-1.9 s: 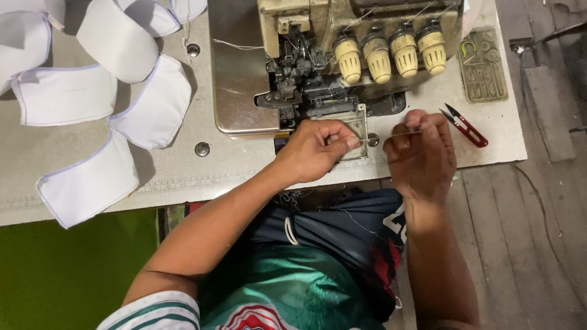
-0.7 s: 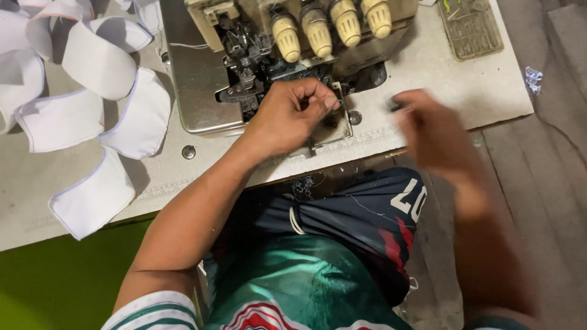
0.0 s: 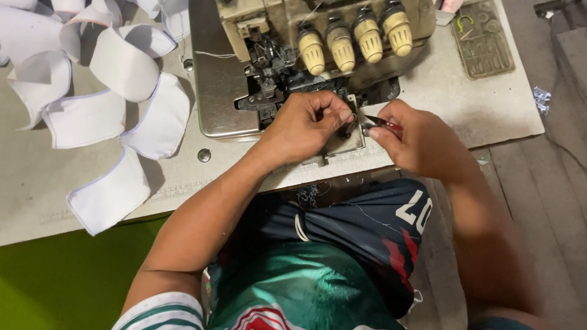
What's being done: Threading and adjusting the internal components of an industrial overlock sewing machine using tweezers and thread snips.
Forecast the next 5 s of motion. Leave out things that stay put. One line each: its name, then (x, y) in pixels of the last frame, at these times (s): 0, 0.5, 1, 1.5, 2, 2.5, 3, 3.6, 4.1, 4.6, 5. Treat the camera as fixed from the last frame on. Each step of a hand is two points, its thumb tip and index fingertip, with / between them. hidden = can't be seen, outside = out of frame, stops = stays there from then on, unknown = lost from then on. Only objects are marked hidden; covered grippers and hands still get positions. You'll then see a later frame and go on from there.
red thread snips: (384, 126) (366, 126) (441, 89) (452, 86) (464, 82) (458, 81) (458, 81) (458, 81) (466, 94) (392, 164) (391, 146)
white thread: (354, 119) (352, 119) (354, 130) (351, 124) (336, 173) (319, 226) (351, 209) (385, 153) (383, 127) (394, 126) (389, 129)
left hand: (350, 116)/(351, 121) (348, 114)/(352, 121) (342, 128)/(350, 136) (338, 121)/(343, 127) (302, 209)/(293, 194) (356, 275)/(358, 262) (343, 216)/(380, 178) (376, 156)/(386, 155) (377, 129)/(381, 126) (380, 129)/(391, 129) (376, 134)/(385, 134)
right hand: (378, 133)/(381, 128) (361, 131)/(363, 132) (429, 93)/(436, 100) (396, 140)/(398, 144) (470, 91)/(464, 65) (322, 217)/(307, 198) (355, 229)/(353, 224) (494, 96)/(483, 90) (480, 102)/(458, 103) (402, 153)/(373, 164) (402, 145)/(379, 166)

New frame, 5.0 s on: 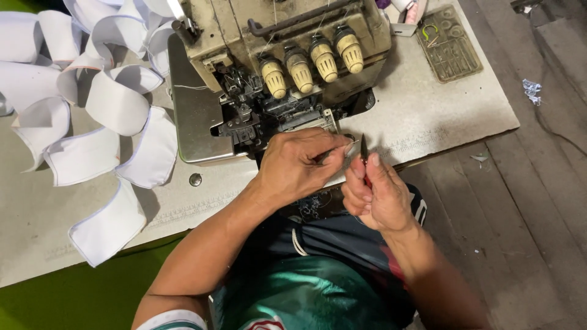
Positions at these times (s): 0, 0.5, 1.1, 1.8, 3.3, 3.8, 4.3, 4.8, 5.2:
red thread snips: (364, 156) (422, 90) (415, 81) stops
metal tweezers: hidden hidden hidden hidden outside outside outside outside (397, 35)
left hand: (343, 147)/(353, 146) (329, 162)/(337, 161) (323, 168)/(331, 166) (276, 145)/(281, 141) (287, 154)/(290, 149) (283, 155)/(287, 148) (287, 159)/(291, 151) (289, 158)/(294, 152) (335, 145)/(342, 137)
right hand: (377, 154)/(358, 176) (423, 98)/(430, 83) outside (348, 71)/(351, 67) outside outside outside outside outside

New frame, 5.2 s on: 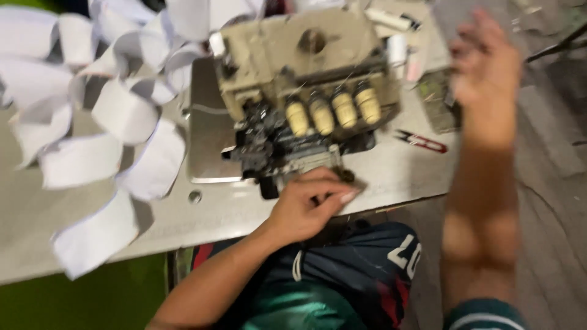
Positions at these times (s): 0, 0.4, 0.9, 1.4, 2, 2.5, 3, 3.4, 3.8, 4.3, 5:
metal tweezers: (409, 98) (387, 201) (348, 198) (322, 191) (311, 189) (309, 198) (325, 155) (320, 146) (315, 148) stops
white thread: hidden hidden (304, 183) (308, 179) (300, 178) (294, 182) (299, 167) (301, 170) stops
left hand: (349, 196)/(356, 189) (318, 190)/(325, 186) (297, 181)/(303, 177) (303, 180)/(309, 175) (301, 179)/(309, 176) (293, 183)/(304, 181) (283, 194)/(290, 182) (282, 195)/(287, 183) stops
right hand: (473, 29)/(473, 18) (394, 203)/(373, 178) (352, 204)/(341, 182) (327, 206)/(325, 188) (317, 198)/(314, 186) (313, 214)/(315, 203) (343, 157)/(335, 157) (342, 149)/(330, 147) (341, 148)/(325, 150) (337, 147)/(326, 149) (344, 152)/(326, 150)

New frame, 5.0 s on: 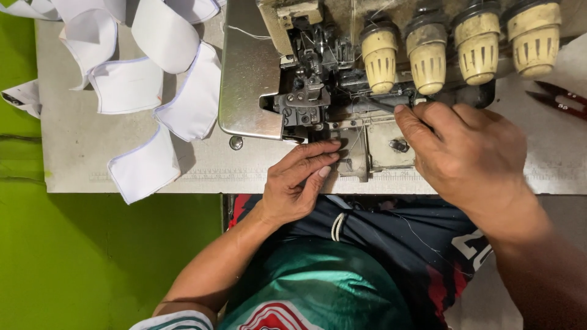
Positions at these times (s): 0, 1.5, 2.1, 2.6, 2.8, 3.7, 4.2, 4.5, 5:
right hand: (427, 116)/(400, 111) (426, 111)/(384, 112) (409, 107)/(388, 112) (421, 109)/(386, 111) (410, 112)/(388, 114) (407, 113)/(389, 117) (412, 112)/(387, 117) (415, 110)/(384, 115) (427, 111)/(390, 115)

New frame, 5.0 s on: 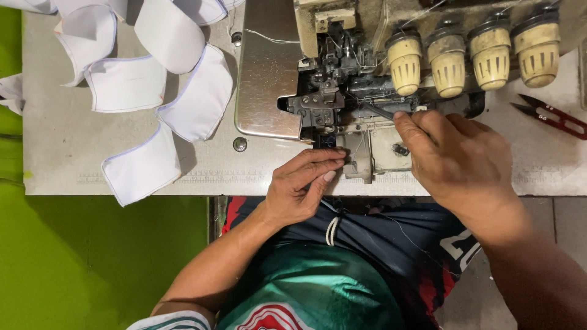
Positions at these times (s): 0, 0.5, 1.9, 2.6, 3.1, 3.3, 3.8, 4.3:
metal tweezers: (382, 112) (380, 113) (377, 130) (397, 195) (484, 186) (495, 190) (407, 179) (401, 178)
white thread: (360, 143) (359, 144) (352, 141) (362, 183) (374, 212) (376, 195) (380, 160) (378, 165)
left hand: (331, 173)/(342, 164) (331, 173)/(342, 165) (327, 175)/(340, 168) (353, 182)/(362, 177) (399, 279)/(412, 279) (392, 224)/(405, 229) (375, 164)/(386, 153) (379, 173)/(389, 161)
right hand: (428, 116)/(396, 119) (421, 116)/(392, 117) (405, 134)/(391, 144) (414, 202)/(414, 194) (494, 203)/(477, 205) (489, 209)/(486, 195) (422, 193)/(423, 184) (418, 189)/(416, 181)

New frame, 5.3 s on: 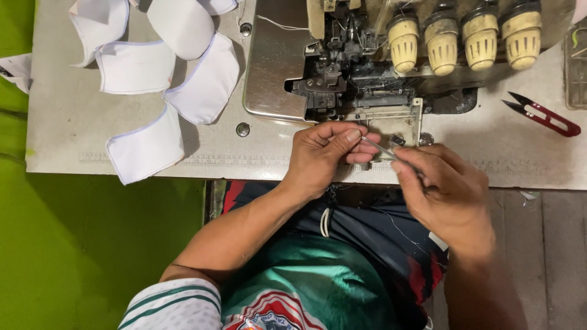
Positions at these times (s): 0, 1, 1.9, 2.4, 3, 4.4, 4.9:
metal tweezers: (389, 153) (379, 103) (385, 100) (384, 100) (383, 99) (375, 99) (376, 99)
white thread: (361, 136) (361, 117) hidden hidden hidden hidden hidden
left hand: (359, 134)/(367, 130) (344, 148)/(353, 133) (348, 147)/(356, 138) stops
right hand: (396, 163)/(399, 153) (399, 107)/(393, 113) (408, 103)/(397, 104) (404, 102)/(396, 104) (402, 102)/(396, 104) (391, 100)/(389, 104) (394, 102)/(389, 104)

